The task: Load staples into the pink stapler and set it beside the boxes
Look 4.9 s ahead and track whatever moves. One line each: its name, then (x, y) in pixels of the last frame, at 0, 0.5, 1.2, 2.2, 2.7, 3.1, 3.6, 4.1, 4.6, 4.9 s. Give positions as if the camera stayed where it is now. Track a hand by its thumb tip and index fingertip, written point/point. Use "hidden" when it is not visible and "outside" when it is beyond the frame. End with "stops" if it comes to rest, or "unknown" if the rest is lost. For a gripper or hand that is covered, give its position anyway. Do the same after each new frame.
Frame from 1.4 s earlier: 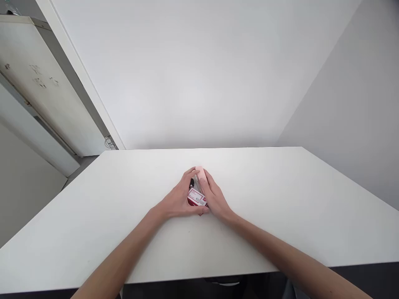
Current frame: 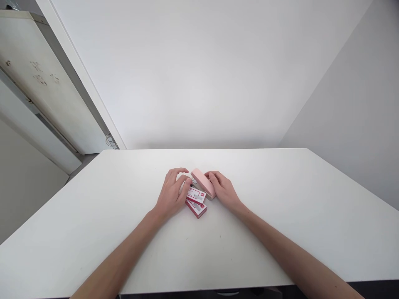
red and white staple box: (196, 195) (196, 197) (165, 181) (164, 183) (164, 183) (164, 183) (169, 184) (164, 183) (160, 180) (154, 180)
red and white staple box: (197, 207) (197, 207) (197, 207) (193, 204) (153, 167) (146, 169) (135, 179) (134, 179) (132, 180) (127, 182)
red and white staple box: (198, 213) (198, 213) (198, 213) (194, 209) (159, 166) (156, 172) hidden hidden hidden hidden
left hand: (188, 180)/(192, 185) (189, 183)/(190, 192) (159, 168)/(163, 175) (203, 218)/(195, 201) (162, 168)/(153, 166) (153, 169)/(146, 167) (168, 176)/(169, 170) (172, 179)/(161, 181) (171, 177)/(162, 171) (165, 176)/(157, 175)
right hand: (210, 173)/(204, 178) (212, 174)/(207, 178) (213, 177)/(210, 180) (213, 178)/(210, 180) (213, 179)/(210, 180) (213, 180)/(209, 180) (213, 179)/(209, 181) (213, 180)/(209, 181) (213, 180)/(209, 181) (208, 183)/(207, 180)

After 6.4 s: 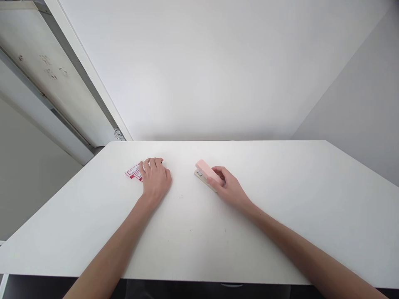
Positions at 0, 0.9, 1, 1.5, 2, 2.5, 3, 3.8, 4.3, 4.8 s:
pink stapler: (208, 174) (208, 180) (208, 181) (209, 181) (207, 182) (207, 182) (206, 183) (205, 184) (204, 183) (207, 175)
key with black head: (172, 168) (158, 166) stops
left hand: (163, 169)/(165, 161) (201, 184)/(202, 184) (202, 185)/(203, 185) (205, 190)/(204, 188) (206, 194)/(202, 190) (206, 195)/(207, 190) (204, 189)/(207, 190) (204, 187)/(204, 190) (179, 159)/(180, 163) (181, 159)/(181, 165)
right hand: (210, 178)/(209, 172) (208, 185)/(208, 178) (206, 186)/(207, 178) (205, 186)/(206, 179) (208, 183)/(206, 178) (207, 183)/(205, 179) (207, 185)/(204, 179) (207, 185)/(204, 180) (207, 182)/(204, 175) (209, 178)/(209, 169)

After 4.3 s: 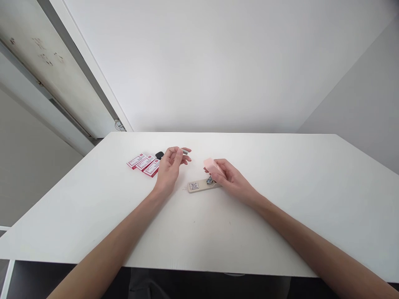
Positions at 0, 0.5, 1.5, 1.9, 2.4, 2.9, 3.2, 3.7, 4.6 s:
pink stapler: (209, 174) (212, 166) (208, 163) (206, 167) (202, 159) (173, 145) (173, 147) (173, 147) (176, 149)
red and white staple box: (152, 168) (152, 168) (152, 168) (152, 168) (152, 168) (152, 168) (152, 168) (151, 171) (185, 166)
strip of metal staples: (185, 153) (185, 155) (209, 169) (218, 160) stops
left hand: (183, 149)/(183, 154) (185, 149)/(184, 155) (211, 170)/(205, 166) (206, 172)/(203, 179) (201, 174)/(212, 161) (177, 163)/(182, 146) (183, 166)/(176, 141) (185, 166)/(173, 143) (192, 165)/(187, 146)
right hand: (212, 173)/(208, 166) (214, 169)/(214, 160) (210, 179)/(205, 170) (219, 164)/(216, 161) stops

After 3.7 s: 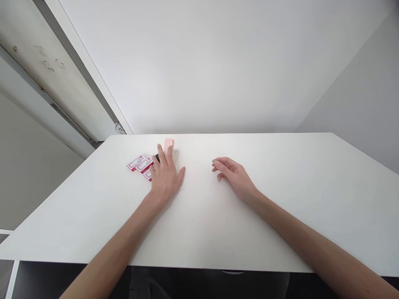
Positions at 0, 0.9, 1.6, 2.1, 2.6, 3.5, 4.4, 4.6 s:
red and white staple box: (148, 173) (180, 167) (192, 177) (199, 185) (201, 181) (200, 177) (208, 171) (212, 175)
left hand: (183, 168)/(171, 145) (189, 166)/(184, 148) (193, 162)/(180, 151) (209, 182)/(198, 169) (214, 189)/(203, 177) (213, 182)/(201, 172) (204, 178)/(204, 168) (207, 179)/(206, 170)
right hand: (216, 163)/(213, 164) (216, 163)/(213, 164) (216, 163)/(213, 164) (217, 162)/(214, 164) (216, 163)/(213, 164) (211, 172)/(209, 170) (217, 162)/(215, 165) (218, 162)/(220, 161)

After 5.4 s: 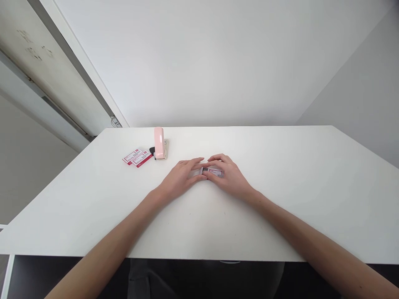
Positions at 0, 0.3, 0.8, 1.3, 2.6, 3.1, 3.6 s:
red and white staple box: (210, 172) (211, 175) (211, 177) (217, 184) (191, 171) (170, 171) (148, 170)
left hand: (207, 176)/(204, 159) (206, 173)/(205, 159) (205, 172)/(205, 166) (212, 179)/(211, 164) (195, 168)/(197, 169) (166, 170)/(179, 161) (168, 174)/(174, 171)
right hand: (205, 172)/(202, 168) (213, 166)/(207, 166) (213, 168)/(209, 168) (214, 166)/(210, 166) (217, 157)/(215, 162) (215, 160)/(215, 163) (216, 162)/(214, 163)

